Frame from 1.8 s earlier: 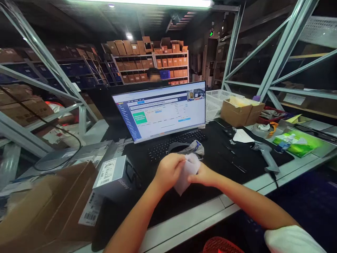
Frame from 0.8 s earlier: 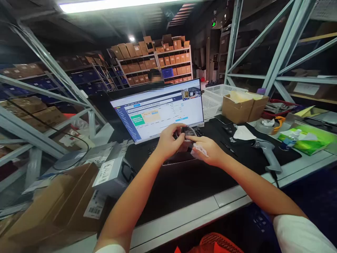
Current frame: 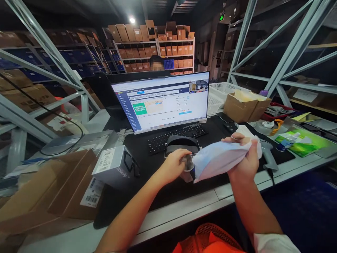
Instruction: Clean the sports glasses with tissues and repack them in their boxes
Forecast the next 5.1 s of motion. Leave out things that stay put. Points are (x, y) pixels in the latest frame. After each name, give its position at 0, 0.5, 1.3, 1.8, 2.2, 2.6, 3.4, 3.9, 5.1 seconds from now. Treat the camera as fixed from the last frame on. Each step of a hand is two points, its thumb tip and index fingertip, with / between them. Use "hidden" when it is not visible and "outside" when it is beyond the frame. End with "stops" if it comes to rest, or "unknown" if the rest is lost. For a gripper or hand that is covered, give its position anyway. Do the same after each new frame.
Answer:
blue-lens sports glasses in white wrap: (221, 157) (208, 164) (188, 173) (182, 172) (184, 171) (191, 164) (195, 171) (214, 168) (191, 167)
gray pouch with blue drawstring: (188, 169) (182, 160) (178, 157) (176, 156) (175, 156) (179, 160) (179, 170) (192, 162) (190, 165)
left hand: (184, 164)/(193, 156) (180, 163)/(184, 144) (177, 156)/(182, 145) (179, 154)/(183, 153) (178, 151)/(177, 155) (172, 154)/(176, 155) (177, 160)/(183, 156) (204, 183)/(200, 171) (188, 164)/(194, 164)

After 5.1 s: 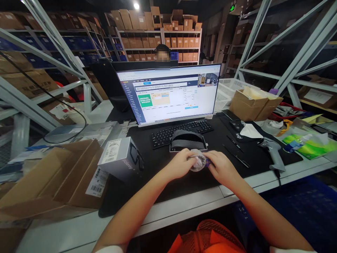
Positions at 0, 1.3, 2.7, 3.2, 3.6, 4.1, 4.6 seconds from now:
gray pouch with blue drawstring: (198, 160) (193, 170) (203, 167) (196, 171) (196, 172) (194, 170) (197, 171)
black zippered glasses case: (187, 138) (187, 138) (187, 163) (193, 172) (193, 170) (195, 171) (196, 170)
left hand: (195, 159)/(201, 160) (202, 152)/(198, 152) (186, 178)/(184, 161) (183, 179)/(185, 163) (185, 173)/(187, 166) (189, 180)/(194, 174) (189, 178)/(187, 179)
right hand: (209, 162)/(202, 156) (203, 163)/(199, 161) (222, 176)/(216, 167) (211, 175)/(204, 166) (207, 167)/(205, 171) (212, 173)/(201, 169) (215, 167)/(220, 176)

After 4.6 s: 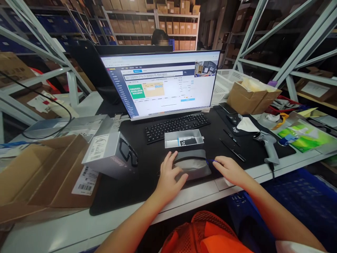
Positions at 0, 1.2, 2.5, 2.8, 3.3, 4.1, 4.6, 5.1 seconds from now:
gray pouch with blue drawstring: (193, 166) (183, 166) hidden hidden hidden hidden hidden hidden
black zippered glasses case: (192, 165) (183, 165) (187, 167) (190, 167) (179, 170) (183, 171) (204, 158) (202, 165)
left hand: (184, 173)/(183, 174) (176, 170)/(177, 164) (172, 162)/(172, 166) (174, 166)/(170, 176) (163, 169)/(156, 179) (179, 172)/(179, 167) (166, 173)/(166, 176) (190, 179)/(204, 168)
right hand: (211, 161)/(216, 171) (192, 179)/(186, 157) (199, 174)/(187, 157) (199, 174)/(187, 155) (184, 180)/(175, 162) (175, 166)/(180, 172) (211, 145)/(215, 154) (206, 152)/(208, 161)

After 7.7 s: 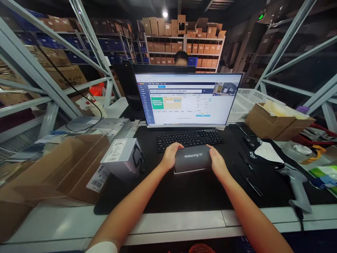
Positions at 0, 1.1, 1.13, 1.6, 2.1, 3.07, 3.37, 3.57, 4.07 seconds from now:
open inner box tray: (192, 169) (192, 169) (192, 169) (183, 173) (174, 176) (184, 189) hidden hidden hidden
black box lid with white lettering: (193, 157) (194, 159) (194, 159) (193, 162) (191, 159) (204, 171) hidden hidden hidden
silver box sleeve with glasses picture: (123, 159) (123, 159) (123, 159) (123, 159) (132, 157) (170, 156) (175, 161) (185, 167) (177, 167)
left hand: (179, 143)/(183, 149) (187, 157)/(190, 152) (188, 157)/(190, 153) (187, 165)/(191, 159) (129, 156)/(103, 150) (156, 156)/(148, 155) (160, 161)/(152, 156) (174, 173)/(156, 160) (173, 187)/(175, 160)
right hand: (210, 148)/(205, 145) (212, 158)/(204, 149) (212, 158)/(204, 149) (190, 170)/(189, 153) (193, 172)/(188, 152) (207, 178)/(216, 157) unknown

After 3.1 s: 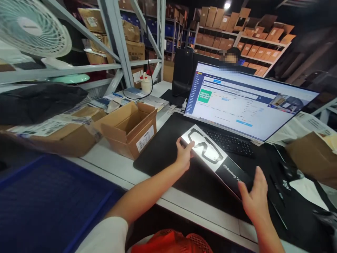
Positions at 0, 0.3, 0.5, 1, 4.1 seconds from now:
silver box sleeve with glasses picture: (203, 148) (209, 153) (218, 163) (210, 159) (217, 159)
left hand: (193, 142)/(183, 138) (198, 147)/(188, 141) (211, 163)/(193, 145) (214, 174)/(212, 153) (204, 161)/(208, 146)

